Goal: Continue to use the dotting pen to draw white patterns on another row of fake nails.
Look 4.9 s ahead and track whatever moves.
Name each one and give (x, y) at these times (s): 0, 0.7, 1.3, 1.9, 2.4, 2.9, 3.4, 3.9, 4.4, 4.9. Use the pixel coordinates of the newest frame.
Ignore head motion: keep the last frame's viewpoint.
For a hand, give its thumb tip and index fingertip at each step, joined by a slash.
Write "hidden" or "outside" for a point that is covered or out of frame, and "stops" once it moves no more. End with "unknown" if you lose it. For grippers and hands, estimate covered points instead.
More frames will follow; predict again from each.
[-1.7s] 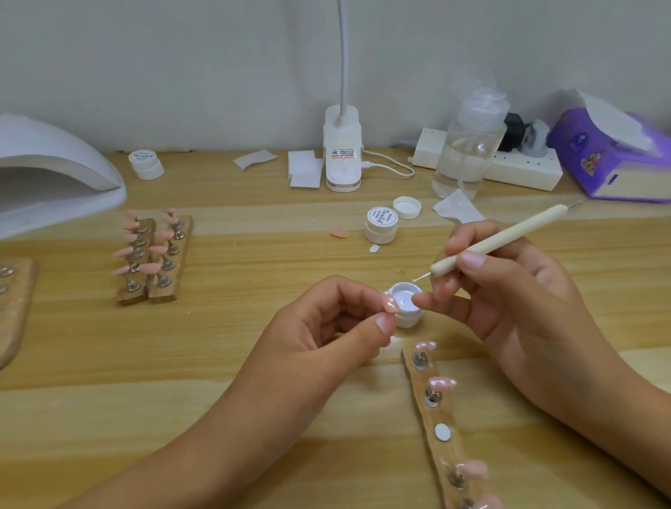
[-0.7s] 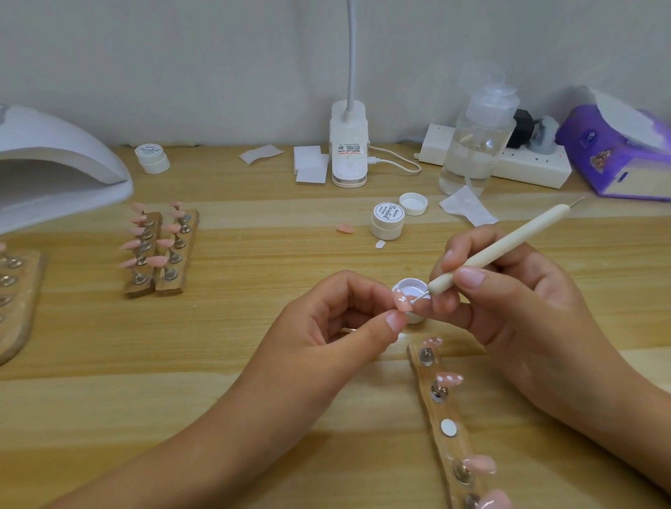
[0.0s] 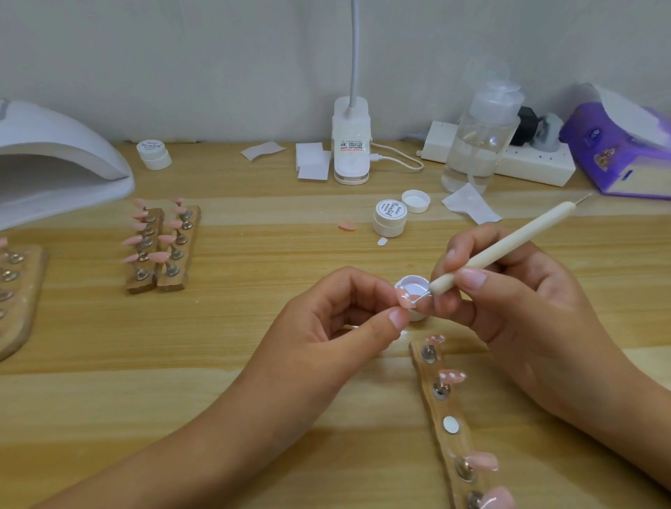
cream dotting pen: (503, 247) (500, 245) (500, 238) (518, 242) (519, 243) (514, 246) stops
right hand: (458, 282)/(454, 270) (441, 262)/(439, 271) (443, 256)/(441, 268) (472, 275)/(464, 261) (470, 275)/(463, 262) (466, 283)/(459, 267) (463, 284)/(454, 269) (454, 286)/(457, 269) (464, 279)/(458, 266) (452, 289)/(461, 274)

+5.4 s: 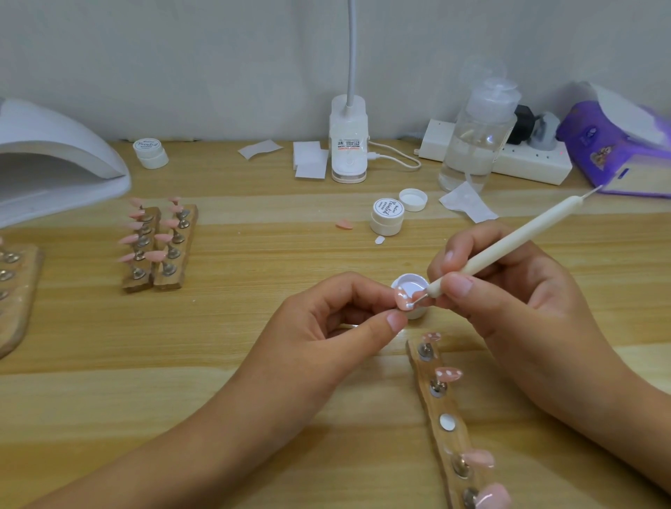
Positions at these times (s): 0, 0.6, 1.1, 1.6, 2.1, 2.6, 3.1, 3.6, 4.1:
cream dotting pen: (505, 245) (504, 247) (514, 228) (540, 212) (533, 213) (536, 211) (533, 214) (513, 230) (480, 244)
pink fake nail on metal stand: (404, 300) (404, 302) (405, 300) (383, 283) (471, 418) (465, 412) stops
pink fake nail on metal stand: (477, 459) (477, 459) (477, 459) (477, 459) (477, 459) (477, 459) (488, 439) (418, 296) (401, 291)
left hand: (410, 324)/(421, 313) (409, 326)/(420, 318) (410, 322)/(420, 313) (406, 330)/(392, 312) (469, 407)/(452, 408) (462, 443)/(470, 437) (479, 452)/(491, 455) (417, 341)/(414, 324) (400, 319)/(406, 302)
right hand: (459, 283)/(452, 267) (470, 274)/(455, 267) (465, 254)/(465, 238) (483, 213)/(491, 211) (471, 220)/(476, 215) (470, 220)/(477, 217) (475, 230)/(464, 221) (458, 247)/(447, 252) (432, 266)/(431, 273)

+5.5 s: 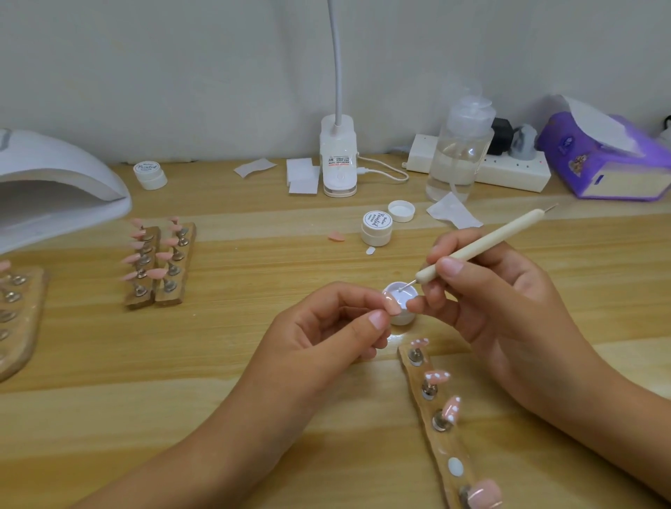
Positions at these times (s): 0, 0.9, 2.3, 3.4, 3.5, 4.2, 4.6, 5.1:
cream dotting pen: (480, 246) (476, 249) (471, 250) (458, 256) (458, 257) (506, 229) (481, 246) (477, 247)
left hand: (385, 321)/(400, 314) (395, 332)/(408, 320) (395, 329)/(409, 324) (390, 328)/(405, 324) (390, 328)/(405, 324) (394, 334)/(410, 327) stops
right hand: (445, 272)/(437, 262) (439, 273)/(429, 267) (434, 277)/(429, 271) (413, 282)/(416, 288) (412, 283)/(413, 287) (449, 247)/(446, 244) (447, 269)/(438, 261) (440, 267)/(439, 270)

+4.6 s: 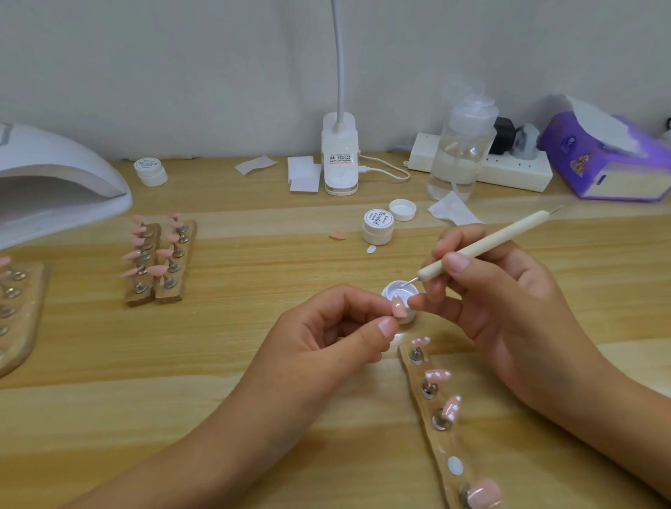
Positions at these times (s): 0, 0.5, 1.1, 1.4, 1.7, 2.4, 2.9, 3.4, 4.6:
cream dotting pen: (483, 245) (479, 246) (475, 249) (477, 249) (475, 250) (500, 229) (460, 256) (499, 231) (477, 252)
right hand: (449, 268)/(440, 259) (442, 266)/(441, 269) (440, 272)/(436, 270) (439, 270)/(435, 269) (437, 270)/(436, 272) (445, 243)/(440, 249) (415, 276)/(416, 287) (447, 247)/(440, 252) (428, 286)/(434, 280)

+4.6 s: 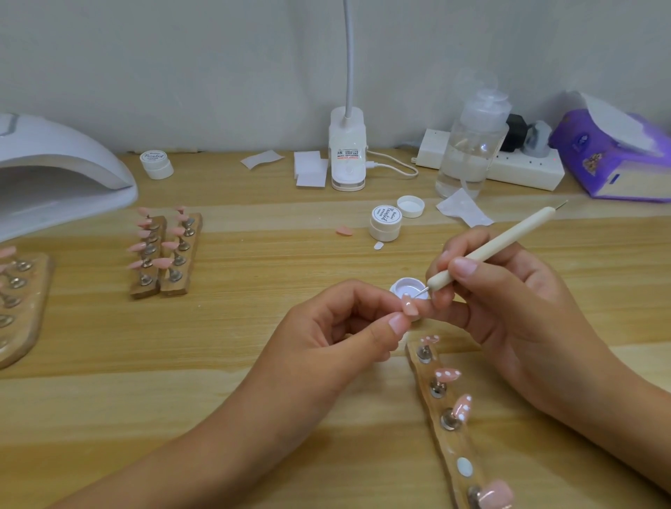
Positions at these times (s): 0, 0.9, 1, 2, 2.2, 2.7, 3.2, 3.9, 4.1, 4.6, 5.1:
cream dotting pen: (492, 248) (489, 250) (488, 249) (488, 249) (490, 248) (494, 234) (471, 257) (510, 235) (502, 242) (497, 247) (493, 249)
right hand: (440, 282)/(447, 276) (439, 283)/(444, 276) (443, 282)/(445, 278) (445, 281)/(449, 279) (451, 275)/(451, 276) (442, 257)/(435, 262) (426, 277)/(425, 289) (459, 262)/(464, 255) (465, 267)/(456, 262) (443, 280)/(451, 273) (443, 289)/(448, 274)

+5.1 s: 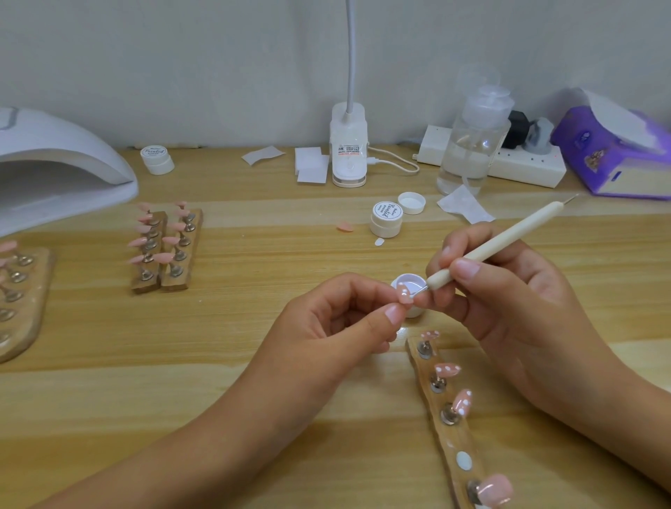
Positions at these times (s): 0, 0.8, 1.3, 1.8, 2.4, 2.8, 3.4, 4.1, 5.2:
cream dotting pen: (495, 245) (494, 246) (495, 246) (494, 246) (495, 246) (494, 246) (497, 249) (513, 221) hidden
pink fake nail on metal stand: (404, 294) (404, 295) (405, 293) (404, 293) (404, 294) (404, 294) (403, 296) (423, 351) (460, 447)
left hand: (404, 317)/(420, 308) (405, 317)/(418, 310) (406, 315)/(419, 308) (405, 317)/(421, 311) (406, 315)/(421, 310) (404, 316)/(419, 311) (406, 318)/(419, 310) (457, 382)/(438, 381) unknown
right hand: (444, 285)/(449, 269) (460, 275)/(451, 270) (461, 274)/(451, 268) (445, 279)/(449, 271) (450, 272)/(448, 273) (447, 274)/(448, 271) (459, 281)/(454, 278) (488, 227)/(479, 223) unknown

